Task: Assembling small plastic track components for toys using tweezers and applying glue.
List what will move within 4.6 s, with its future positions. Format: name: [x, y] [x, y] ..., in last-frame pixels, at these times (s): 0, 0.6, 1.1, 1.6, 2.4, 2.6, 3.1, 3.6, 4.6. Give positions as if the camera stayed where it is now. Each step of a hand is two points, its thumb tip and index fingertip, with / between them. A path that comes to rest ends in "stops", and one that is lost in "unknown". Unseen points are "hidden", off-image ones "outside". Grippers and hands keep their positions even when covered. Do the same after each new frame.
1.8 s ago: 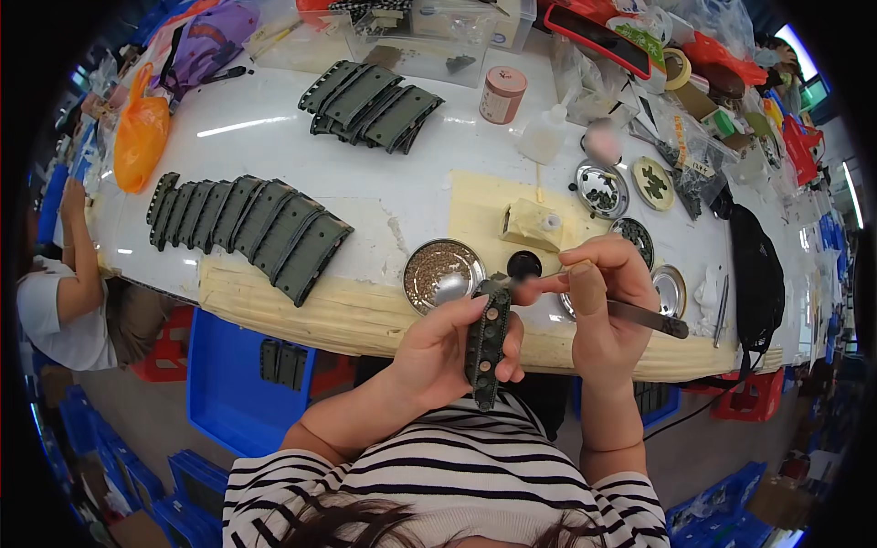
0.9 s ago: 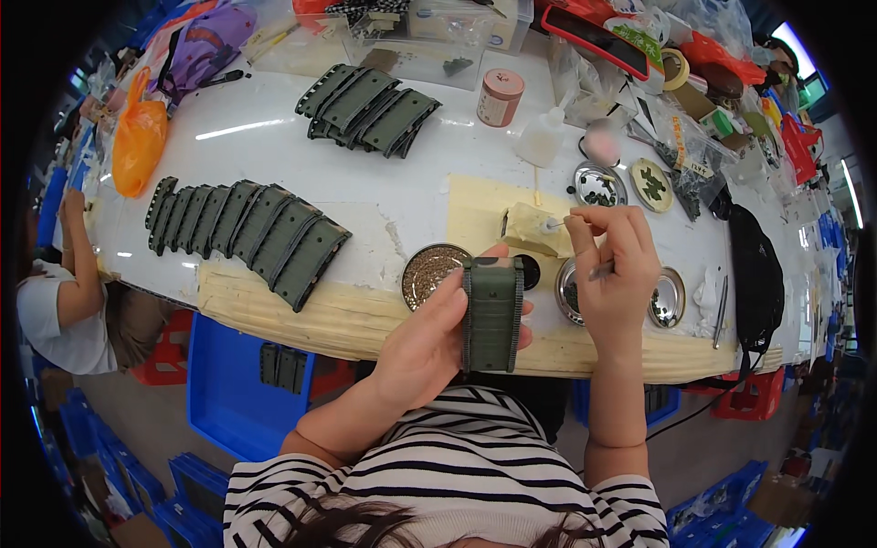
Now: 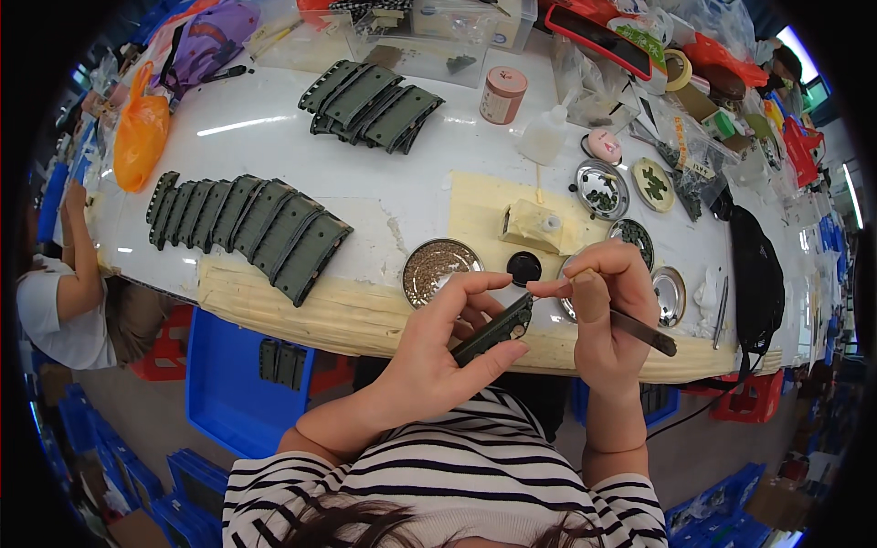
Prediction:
metal tweezers: [630, 325] [651, 304] [582, 256] [633, 370] [659, 390] [651, 387] [658, 393] [670, 395] [651, 403]
thin glue applicator stick: [556, 278] [576, 252] [555, 213] stops
green plastic track piece: [495, 333] [497, 330] [510, 321] [503, 327] [500, 345] [497, 348] [494, 350] [437, 340] [355, 275]
left hand: [517, 354]/[505, 282] [512, 348]/[504, 281] [480, 339]/[511, 304] [475, 336]/[511, 300] [470, 352]/[504, 322] [470, 354]/[504, 324] [468, 357]/[505, 324] [436, 382]/[459, 304] [366, 294]/[336, 268]
right hand: [575, 274]/[569, 269] [611, 253]/[597, 248] [564, 222]/[571, 213] [602, 297]/[606, 288] [655, 342]/[646, 308] [653, 325]/[639, 290] [665, 334]/[641, 313] [668, 326]/[669, 288] [630, 341]/[625, 318]

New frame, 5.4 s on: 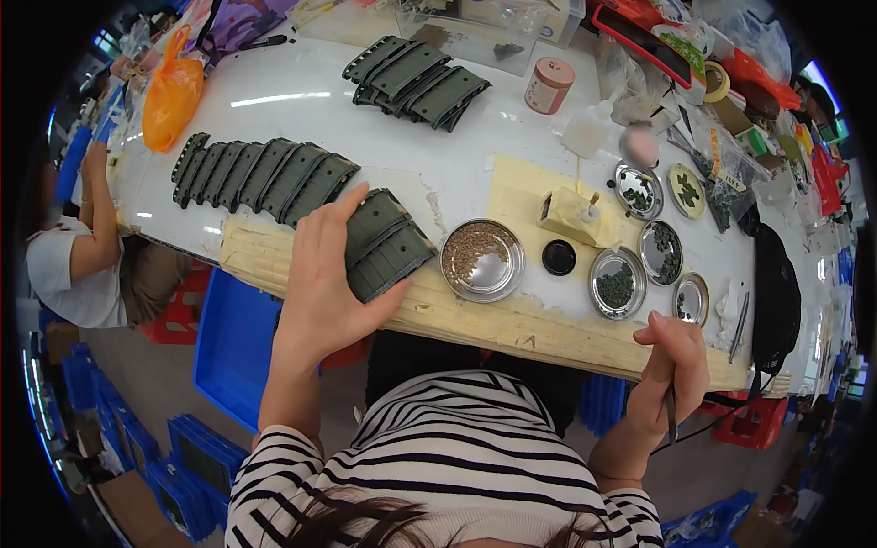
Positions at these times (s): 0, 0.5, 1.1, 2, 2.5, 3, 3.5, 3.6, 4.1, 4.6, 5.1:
metal tweezers: [671, 407] [679, 409] [681, 396] [669, 410] [675, 414] [650, 430] [650, 430] [652, 431] [657, 426] [670, 420] [677, 418]
green plastic track piece: [392, 263] [242, 317] [263, 318] stops
green plastic track piece: [371, 226] [235, 314] [255, 315] stops
bunch of green track pieces: [297, 182] [297, 182] [297, 182] [334, 194] [183, 304] [241, 297] [244, 295] [247, 295] [240, 300] stops
bunch of green track pieces: [237, 174] [237, 174] [237, 174] [237, 174] [237, 174] [237, 174] [237, 174] [237, 174] [237, 174] [253, 178] [173, 315]
left hand: [394, 283]/[361, 189] [251, 318]/[213, 306] [219, 285]/[195, 282] [351, 223]/[324, 164] [197, 307]/[165, 292] [249, 310]/[229, 289] [254, 310]/[239, 284] [254, 307]/[239, 284] [195, 260]/[173, 258] [286, 189]/[262, 161] [191, 316]/[168, 310]
right hand: [656, 340]/[655, 313] [670, 336]/[666, 313] [671, 331]/[662, 305] [656, 343]/[644, 320] [664, 350]/[658, 326] [643, 366]/[629, 340] [643, 366]/[629, 340] [644, 367]/[631, 342] [646, 364]/[634, 339] [660, 365]/[650, 340] [666, 360]/[656, 338]

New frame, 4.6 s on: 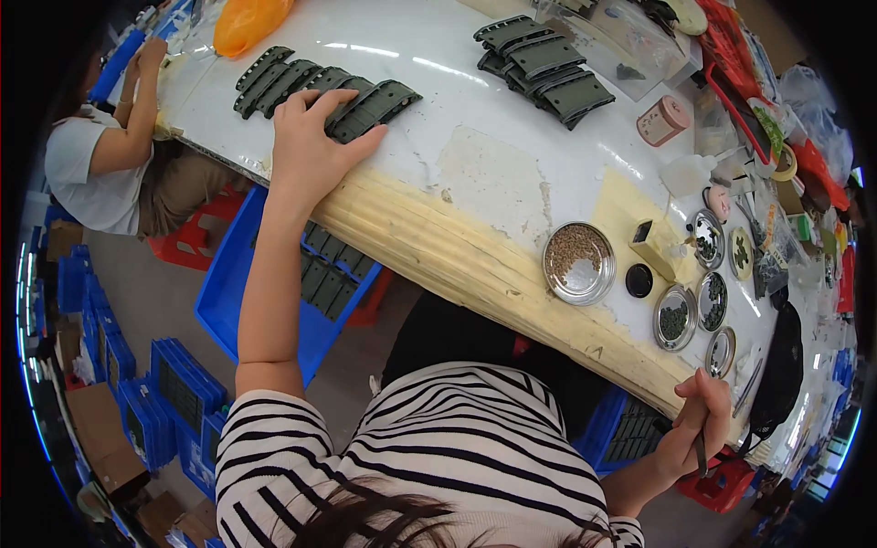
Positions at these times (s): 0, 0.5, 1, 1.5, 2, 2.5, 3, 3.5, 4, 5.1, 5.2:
metal tweezers: [700, 447] [708, 446] [705, 447] [702, 452] [705, 445] [713, 443] [701, 458] [700, 449] [709, 425] [659, 394] [650, 396]
bunch of green track pieces: [349, 107] [202, 237] [296, 329] [302, 331] [302, 331] [302, 331] [302, 331] [302, 331] [302, 331] hidden hidden
bunch of green track pieces: [269, 82] [269, 82] [269, 82] [269, 82] [280, 85] [187, 193] [252, 290] [269, 297] [282, 302] hidden hidden
left hand: [374, 131]/[353, 94] [218, 243]/[193, 232] [314, 348]/[296, 330] [260, 112]/[233, 88] [286, 108]/[273, 79] [208, 205]/[175, 194] [266, 311]/[245, 278] [252, 297]/[254, 310] [221, 222]/[204, 218] [564, 381]/[574, 362] [559, 399]/[590, 368]
right hand: [700, 397]/[700, 373] [707, 394]/[709, 372] [706, 393]/[705, 371] [704, 397]/[704, 374] [704, 388]/[702, 369] [715, 392]/[716, 368] [704, 396]/[702, 373] [699, 390]/[698, 368] [736, 474]/[702, 396] [587, 400]/[646, 384] [581, 407]/[636, 395]

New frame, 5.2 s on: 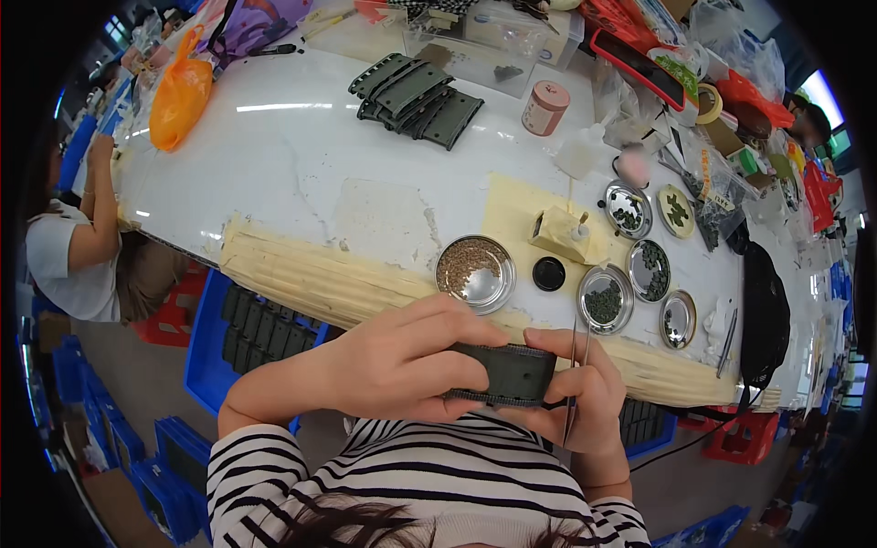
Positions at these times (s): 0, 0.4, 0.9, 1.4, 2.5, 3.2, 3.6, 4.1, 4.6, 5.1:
metal tweezers: [574, 386] [607, 374] [651, 321] [650, 315] [627, 314] [579, 408] [578, 407] [580, 405] [581, 402] [645, 344]
green plastic track piece: [499, 374] [485, 327] [490, 309] [499, 311] [532, 341] [524, 334] [523, 333] [523, 333] [523, 334] [514, 324]
left hand: [471, 406]/[479, 372] [478, 331]/[508, 276] [494, 299]/[502, 261] [488, 295]/[507, 267] [530, 297]/[549, 326] [519, 299]/[535, 329] [523, 299]/[538, 327] [522, 301]/[538, 328] [519, 303]/[536, 329] [519, 309]/[520, 253]
right hand: [501, 411]/[556, 389] [532, 415]/[584, 365] [618, 305]/[616, 300] [620, 290]/[617, 287] [601, 309]/[567, 310] [520, 390]/[541, 339] [521, 388]/[539, 338] [525, 386]/[537, 338] [525, 388]/[538, 337] [635, 329]/[592, 319]

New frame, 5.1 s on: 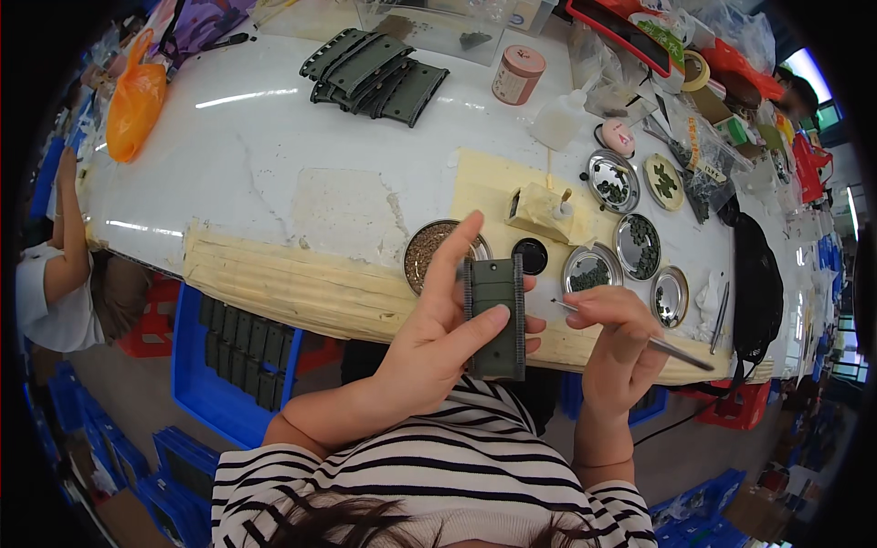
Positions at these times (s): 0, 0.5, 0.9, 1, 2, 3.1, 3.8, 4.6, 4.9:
metal tweezers: [641, 338] [622, 297] [604, 286] [603, 286] [612, 355] [598, 368] [591, 379] [595, 395] [589, 427]
green plastic track piece: [495, 318] [440, 299] [429, 291] [434, 293] [447, 291] [447, 294] [449, 295] [456, 288] [461, 286]
left hand: [499, 303]/[497, 237] [442, 294]/[449, 241] [428, 284]/[425, 236] [435, 292]/[426, 236] [444, 280]/[442, 233] [444, 282]/[441, 242] [445, 283]/[452, 242] [446, 267]/[462, 225] [405, 236]/[458, 213]
right hand: [630, 323]/[582, 311] [595, 269]/[569, 266] [562, 262]/[552, 256] [561, 261]/[551, 255] [561, 341]/[536, 324] [542, 352]/[532, 328] [541, 356]/[529, 334] [539, 423]/[538, 349] [520, 432]/[538, 368]

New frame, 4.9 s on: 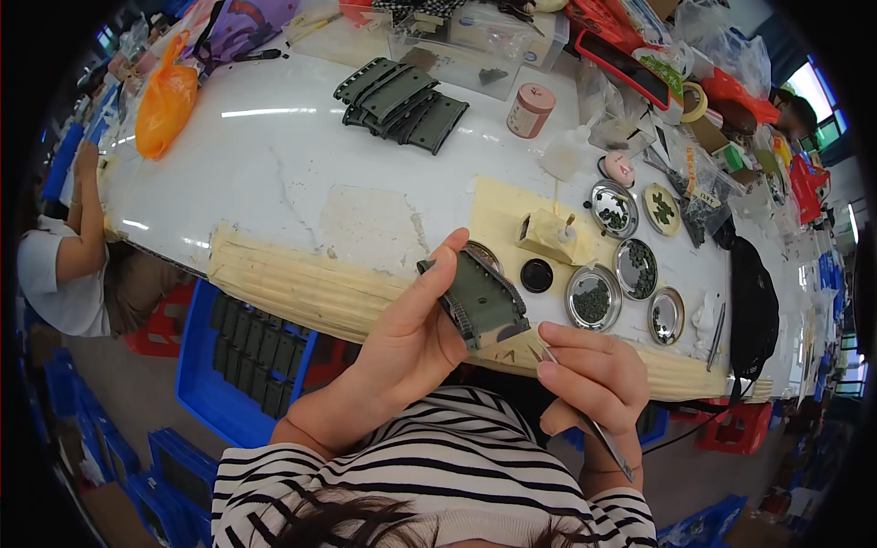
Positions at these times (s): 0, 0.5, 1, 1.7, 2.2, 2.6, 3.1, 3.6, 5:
metal tweezers: [589, 418] [568, 417] [566, 415] [559, 416] [556, 417] [552, 419] [582, 437] [559, 419] [558, 416]
green plastic track piece: [476, 296] [477, 296] [476, 298] [477, 300] [477, 301] [475, 303] [462, 288] [462, 291] [458, 301]
left hand: [430, 249]/[475, 233] [433, 250]/[468, 264] [433, 254]/[465, 264] [435, 255]/[468, 262] [432, 257]/[466, 262] [420, 256]/[465, 263] [443, 256]/[473, 209] [448, 280]/[464, 211] [443, 294]/[452, 220]
right hand: [527, 424]/[543, 365] [504, 409]/[526, 356] [505, 392]/[525, 347] [498, 400]/[519, 352] [495, 397]/[517, 349] [494, 392]/[515, 353] [515, 443]/[535, 383] [491, 413]/[512, 362] [509, 397]/[514, 365]

